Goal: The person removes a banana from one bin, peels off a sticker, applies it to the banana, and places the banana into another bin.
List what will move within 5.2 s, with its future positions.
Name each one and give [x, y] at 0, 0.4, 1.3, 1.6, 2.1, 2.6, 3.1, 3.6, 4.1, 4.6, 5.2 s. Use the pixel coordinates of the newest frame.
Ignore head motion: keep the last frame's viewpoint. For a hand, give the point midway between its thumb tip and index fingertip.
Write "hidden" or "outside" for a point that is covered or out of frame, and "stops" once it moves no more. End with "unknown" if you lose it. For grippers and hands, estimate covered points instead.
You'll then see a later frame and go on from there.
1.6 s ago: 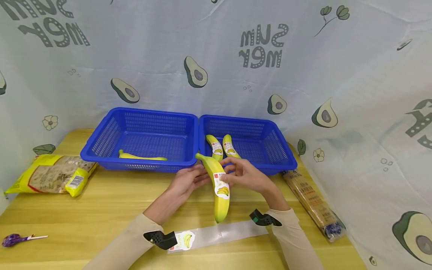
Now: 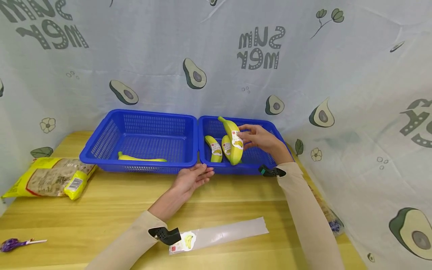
yellow banana: [235, 139] [239, 136] [241, 140] [243, 142] [241, 146] stops
right hand: [244, 133] [248, 130] [251, 135] [252, 137] [252, 144] [252, 145] [252, 145] [254, 145] [256, 141] [252, 134] [245, 124]

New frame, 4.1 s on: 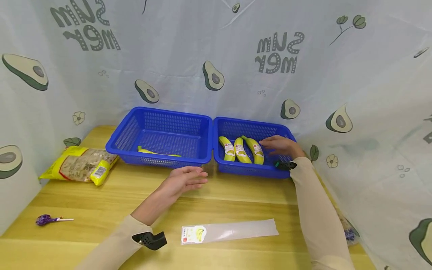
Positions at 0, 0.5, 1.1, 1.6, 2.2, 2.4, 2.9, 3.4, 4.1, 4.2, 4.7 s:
left hand: [209, 173] [188, 168] [159, 163] [128, 156] [118, 147] [116, 146] stops
right hand: [270, 144] [267, 137] [260, 126] [253, 121] [247, 120] [243, 120] [222, 117] [179, 123] [141, 147] [143, 148] [159, 147]

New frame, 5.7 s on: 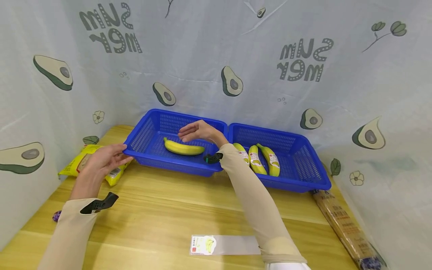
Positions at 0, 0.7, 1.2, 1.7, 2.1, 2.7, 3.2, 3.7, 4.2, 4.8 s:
yellow banana: [184, 149] [184, 151] [184, 147] [187, 141] [188, 142] [196, 149] [203, 164] [209, 181] [218, 195] [223, 202]
left hand: [135, 146] [134, 145] [135, 146] [134, 145] [134, 146] [134, 146] [133, 147] [133, 147] [137, 148] [163, 171]
right hand: [188, 137] [192, 149] [192, 145] [196, 138] [199, 138] [207, 147] [217, 162] [225, 179] [233, 193] [239, 202]

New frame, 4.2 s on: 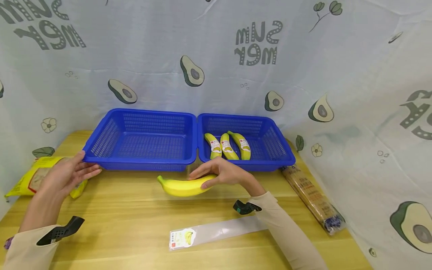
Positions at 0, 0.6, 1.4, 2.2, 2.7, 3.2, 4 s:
yellow banana: [187, 187] [194, 193] [197, 192] stops
white sticker with banana picture: [183, 238] [183, 238] [183, 238] [183, 236] [188, 223] [193, 213] [198, 201]
translucent sticker backing strip: [218, 231] [218, 231] [218, 231] [216, 226] [220, 217] [225, 211] [226, 206]
left hand: [96, 152] [128, 173] [189, 229] [191, 239] [197, 227] [202, 216] [200, 208]
right hand: [203, 184] [211, 191] [210, 192] [211, 192] [211, 191] [210, 185] [208, 194]

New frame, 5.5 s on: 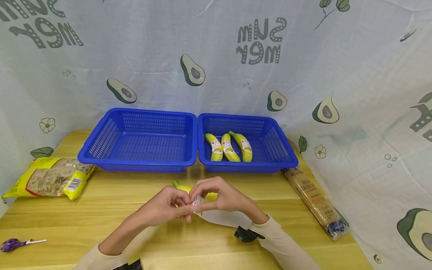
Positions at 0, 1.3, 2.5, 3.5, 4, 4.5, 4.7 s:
white sticker with banana picture: [198, 203] [198, 205] [204, 216] [208, 203] [208, 204] [197, 187] [198, 187]
translucent sticker backing strip: [223, 218] [223, 217] [225, 242] [229, 244] stops
left hand: [200, 213] [201, 215] [198, 229] [200, 206] [204, 206] [195, 192] [196, 192]
right hand: [200, 208] [202, 211] [209, 207] [206, 197] [203, 199] [211, 186] [212, 184]

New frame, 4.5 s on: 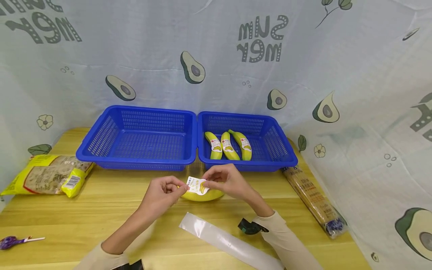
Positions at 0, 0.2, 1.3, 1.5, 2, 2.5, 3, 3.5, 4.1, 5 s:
white sticker with banana picture: [197, 186] [198, 186] [201, 191] [201, 191] [202, 192] [202, 193] [202, 193] [202, 194] stops
left hand: [195, 191] [195, 191] [197, 192] [196, 192] [198, 195] [201, 193] [201, 195] [201, 196] [200, 194] [203, 198]
right hand: [211, 185] [212, 183] [213, 185] [212, 185] [213, 186] [213, 187] [213, 187] [215, 187] [206, 196] [207, 200]

